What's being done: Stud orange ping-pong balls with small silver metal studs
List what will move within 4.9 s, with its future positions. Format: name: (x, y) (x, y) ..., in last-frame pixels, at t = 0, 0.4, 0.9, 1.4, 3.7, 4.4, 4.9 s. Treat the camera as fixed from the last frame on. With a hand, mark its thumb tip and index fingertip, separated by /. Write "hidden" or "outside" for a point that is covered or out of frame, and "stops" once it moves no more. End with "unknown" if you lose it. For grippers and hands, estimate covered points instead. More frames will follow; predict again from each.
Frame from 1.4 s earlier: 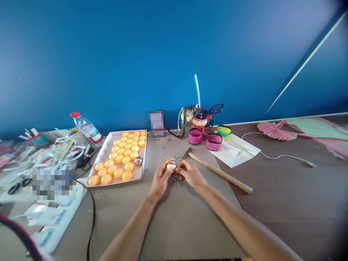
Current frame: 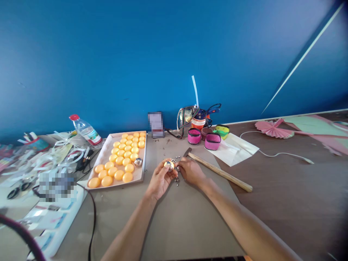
right hand: (180, 167)/(177, 168) (180, 165)/(178, 169) (180, 169)/(178, 171) (179, 170)/(176, 172) (176, 167)/(178, 168) (183, 164)/(179, 159) (185, 163)/(180, 159)

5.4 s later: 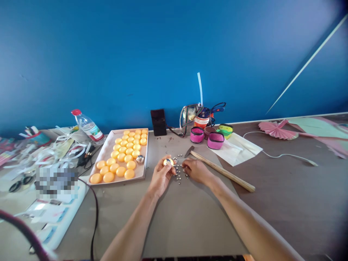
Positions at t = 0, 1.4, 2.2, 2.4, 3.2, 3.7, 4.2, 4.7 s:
partly studded orange ping-pong ball: (169, 163) (174, 165) (175, 167) (174, 164) (165, 159) (164, 161) (164, 164) (162, 161)
wooden-handled hammer: (220, 170) (220, 170) (220, 170) (220, 170) (217, 166) (201, 165) stops
left hand: (171, 163)/(171, 157) (175, 167)/(174, 157) (178, 169)/(176, 158) (176, 167)/(174, 157) (163, 159)/(167, 156) (159, 157)/(166, 156) (158, 157)/(166, 161) (157, 157)/(165, 161)
right hand: (186, 168)/(183, 168) (179, 166)/(180, 168) (179, 168)/(182, 168) (182, 162)/(183, 164) (198, 153)/(196, 154) (187, 161)/(182, 160) stops

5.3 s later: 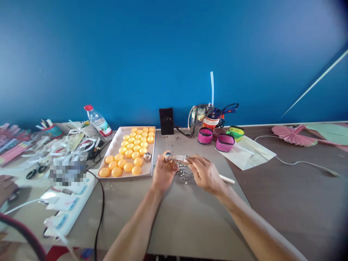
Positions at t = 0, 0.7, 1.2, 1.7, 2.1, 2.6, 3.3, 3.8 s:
partly studded orange ping-pong ball: (167, 157) (168, 156) (168, 156) (171, 158) (172, 159) (172, 158) (176, 160) (177, 160)
wooden-handled hammer: (203, 169) (202, 171) (203, 168) (227, 169) stops
left hand: (162, 155)/(170, 154) (166, 156)/(169, 154) (165, 156)/(168, 156) (170, 162)/(168, 155) (173, 164)/(170, 154) (173, 161)/(171, 156) (178, 162)/(175, 154) (179, 163)/(176, 155)
right hand: (189, 166)/(184, 164) (188, 168)/(183, 164) (191, 164)/(187, 160) (205, 154)/(205, 154) (206, 157)/(205, 155) (200, 158)/(198, 154) (189, 168)/(187, 163) (189, 169)/(186, 164)

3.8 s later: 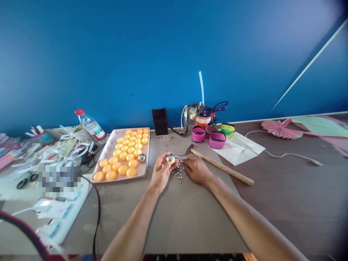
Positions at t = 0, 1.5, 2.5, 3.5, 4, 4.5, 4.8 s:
partly studded orange ping-pong ball: (170, 159) (157, 158) stops
left hand: (172, 163)/(169, 155) (158, 157)/(157, 154) stops
right hand: (184, 168)/(181, 163) (166, 131)/(163, 126) (154, 124)/(169, 116) (163, 138)/(160, 132) (168, 127)/(165, 117) (168, 136)/(163, 129) (169, 140)/(166, 131)

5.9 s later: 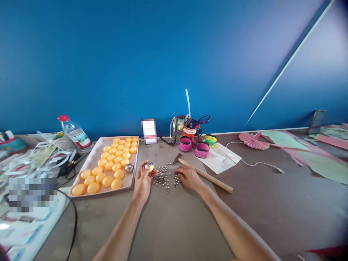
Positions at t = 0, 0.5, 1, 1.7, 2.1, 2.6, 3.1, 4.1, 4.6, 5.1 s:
partly studded orange ping-pong ball: (149, 167) (156, 168) (156, 166) (157, 167) stops
left hand: (150, 167)/(148, 161) (158, 170)/(155, 162) (157, 170)/(154, 161) (158, 171)/(156, 163) (157, 171)/(155, 163) (156, 171)/(155, 164) (156, 171)/(155, 164) stops
right hand: (181, 174)/(174, 173) (179, 174)/(175, 177) (180, 172)/(177, 171) (164, 170)/(163, 170) (163, 169)/(162, 171) stops

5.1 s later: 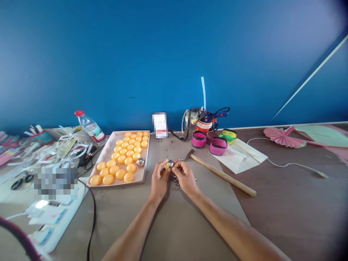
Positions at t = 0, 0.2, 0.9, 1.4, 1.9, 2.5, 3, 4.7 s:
left hand: (170, 168)/(168, 162) (170, 168)/(168, 161) (167, 165)/(165, 159) (166, 165)/(163, 159) (166, 165)/(164, 159) (166, 165)/(164, 158) (164, 164)/(161, 158) (169, 168)/(166, 161)

